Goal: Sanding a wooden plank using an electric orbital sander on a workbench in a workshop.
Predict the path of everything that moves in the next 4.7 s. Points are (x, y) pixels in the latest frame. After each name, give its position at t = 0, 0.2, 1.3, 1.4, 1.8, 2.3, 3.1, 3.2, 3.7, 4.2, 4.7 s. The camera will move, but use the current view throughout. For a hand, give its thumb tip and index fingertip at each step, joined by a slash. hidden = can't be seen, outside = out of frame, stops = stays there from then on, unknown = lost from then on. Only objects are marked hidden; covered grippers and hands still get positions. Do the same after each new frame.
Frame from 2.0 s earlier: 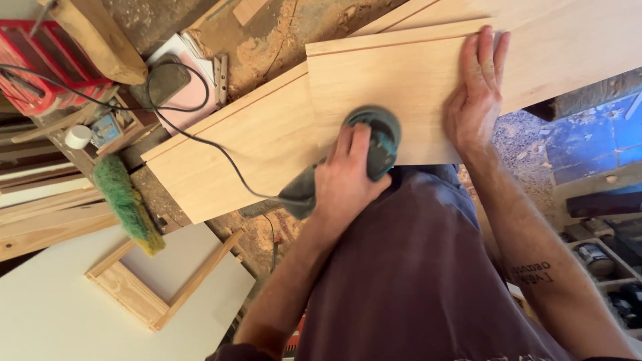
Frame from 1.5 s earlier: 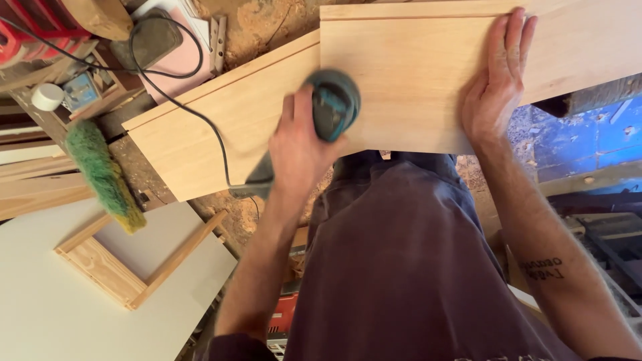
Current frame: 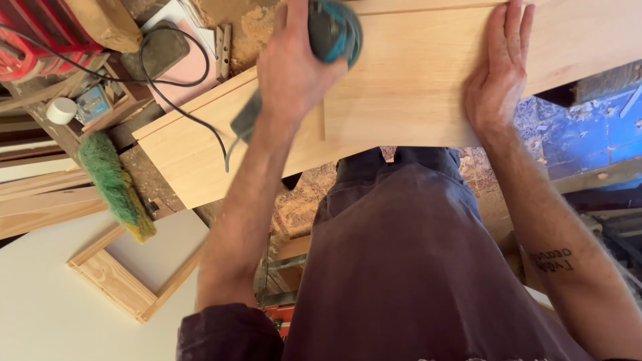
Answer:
teal orbital sander: (321, 38) (329, 49) (361, 96) (372, 90) (442, 71) (544, 54) outside outside (534, 66) (518, 83) (449, 88)
short grooved wooden plank: (416, 72) (421, 72) (396, 54) (405, 50) (405, 50) (413, 42) (415, 55) (414, 55) (401, 60) (397, 63) (403, 63)
right hand: (504, 60)/(504, 4) (503, 57)/(506, 7) (469, 7)/(470, 3) outside/(488, 2) (539, 101)/(550, 72) (442, 130)/(452, 115) (454, 110)/(462, 108) (454, 111)/(461, 108) (442, 122)/(455, 112) (438, 131)/(465, 107) (527, 100)/(512, 109)

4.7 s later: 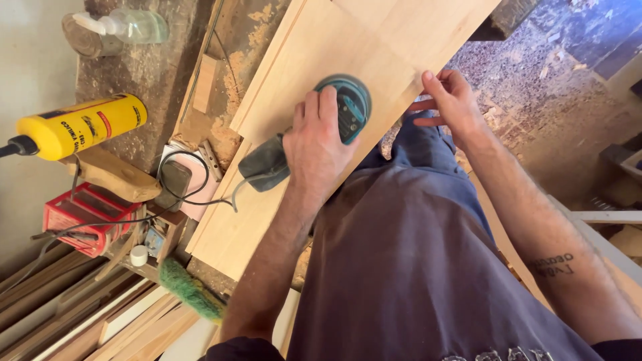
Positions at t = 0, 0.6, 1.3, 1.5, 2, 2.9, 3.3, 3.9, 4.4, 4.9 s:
teal orbital sander: (335, 114) (308, 180) (349, 141) (366, 121) (393, 84) (375, 97) (339, 110) (306, 127) (294, 146) (284, 174)
left hand: (349, 134)/(329, 92) (328, 201)/(302, 176) (368, 165)/(346, 133) (382, 146)/(362, 111) (408, 110)/(392, 62) (398, 87)/(381, 55) (381, 119)/(350, 73) (351, 134)/(313, 76) (339, 156)/(303, 106) (324, 181)/(286, 135)
right hand: (425, 73)/(428, 82) (409, 72)/(407, 76) (416, 70)/(415, 71) (418, 70)/(417, 72) (439, 52)/(421, 75) (378, 42)/(358, 29) (294, 65)/(286, 70) (281, 86)/(279, 102) (271, 111)/(270, 125) (261, 140)/(250, 153)

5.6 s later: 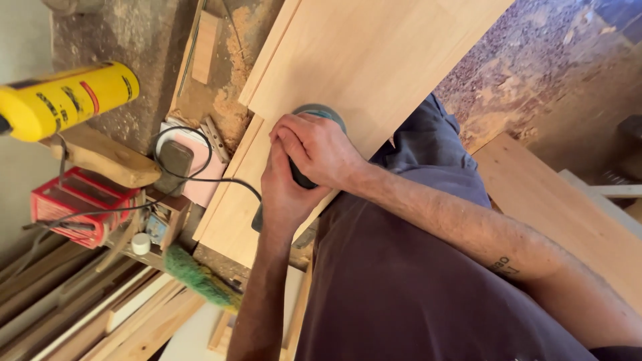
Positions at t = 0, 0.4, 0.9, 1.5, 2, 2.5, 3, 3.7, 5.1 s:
teal orbital sander: (306, 150) (328, 114) (372, 77) (380, 67) (334, 135) (303, 185) (305, 183) (378, 131) (353, 140)
left hand: (338, 175)/(283, 128) (362, 143)/(303, 91) (414, 103)/(369, 33) (424, 85)/(380, 19) (384, 144)/(342, 97) (345, 191)/(303, 154) (345, 195)/(298, 154) (411, 158)/(380, 98) (397, 152)/(358, 104)
right hand: (278, 130)/(274, 138) (302, 83)/(296, 95) (367, 10)/(344, 31) outside/(361, 32) (314, 100)/(304, 119) (282, 160)/(271, 173) (280, 162)/(273, 171) (382, 85)/(360, 100) (344, 101)/(327, 120)

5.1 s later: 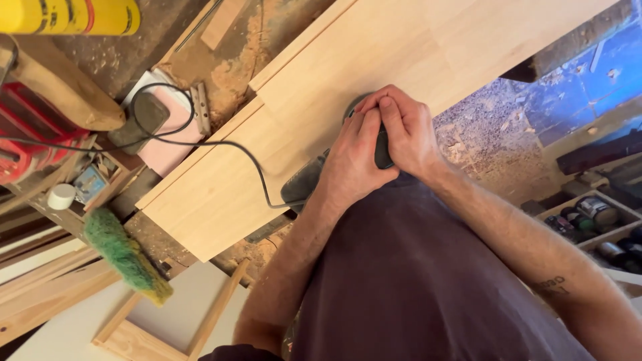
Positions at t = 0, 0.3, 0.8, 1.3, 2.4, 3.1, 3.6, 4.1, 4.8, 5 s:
teal orbital sander: (370, 135) (315, 160) (282, 138) (361, 72) (310, 137) (277, 149) (327, 115) (394, 61) (392, 113) (364, 134)
left hand: (396, 161)/(381, 107) (348, 183)/(326, 133) (321, 167)/(289, 110) (383, 103)/(358, 30) (353, 154)/(326, 104) (317, 163)/(278, 113) (363, 139)/(330, 78) (420, 97)/(399, 29) (428, 139)/(414, 82) (394, 154)/(377, 101)
right hand: (386, 95)/(362, 108) (318, 128)/(299, 138) (276, 104)/(263, 115) (368, 18)/(348, 36) (307, 99)/(288, 110) (267, 107)/(249, 119) (326, 69)/(307, 79) (415, 7)/(390, 21) (416, 64)/(385, 69) (393, 87)/(368, 84)

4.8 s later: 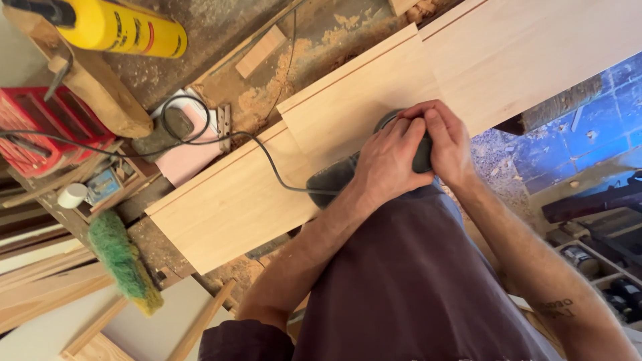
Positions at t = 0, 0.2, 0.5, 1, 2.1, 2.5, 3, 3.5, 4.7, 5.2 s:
teal orbital sander: (403, 145) (378, 161) (339, 164) (368, 112) (453, 105) (441, 110) (428, 59) (419, 116) (368, 139) (349, 154)
left hand: (431, 171)/(423, 122) (402, 181)/(391, 135) (360, 184)/(341, 135) (388, 126)/(372, 86) (457, 133)/(479, 87) (448, 137)/(467, 94) (446, 79)/(440, 19) (438, 135)/(442, 94) (400, 152)/(385, 114) (370, 170)/(366, 134)
right hand: (428, 108)/(402, 109) (408, 124)/(386, 120) (433, 145)/(448, 119) (448, 142)/(483, 137) (484, 118)/(481, 118) (481, 121)/(475, 121) (481, 124)/(471, 123) (473, 125)/(463, 125) (466, 130)/(458, 137) (467, 132)/(460, 134)

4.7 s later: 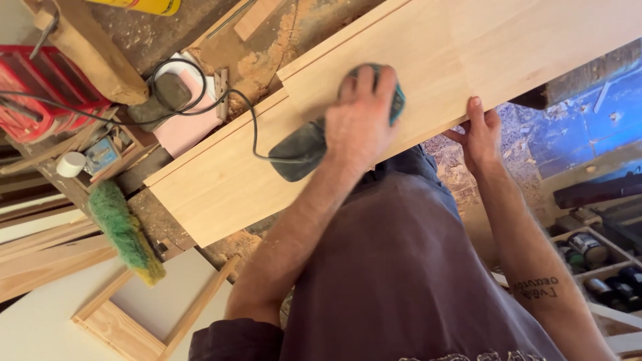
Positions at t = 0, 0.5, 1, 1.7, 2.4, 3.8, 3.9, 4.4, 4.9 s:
teal orbital sander: (367, 102) (345, 119) (309, 91) (317, 150) (298, 116) (357, 60) (369, 54) (403, 15) (298, 76)
left hand: (402, 118)/(386, 73) (368, 138)/(364, 96) (339, 99)/(308, 59) (343, 172)/(338, 134) (329, 128)/(303, 91) (386, 71)/(366, 17) (400, 64)/(385, 4) (426, 23)/outside (328, 67)/(304, 36)

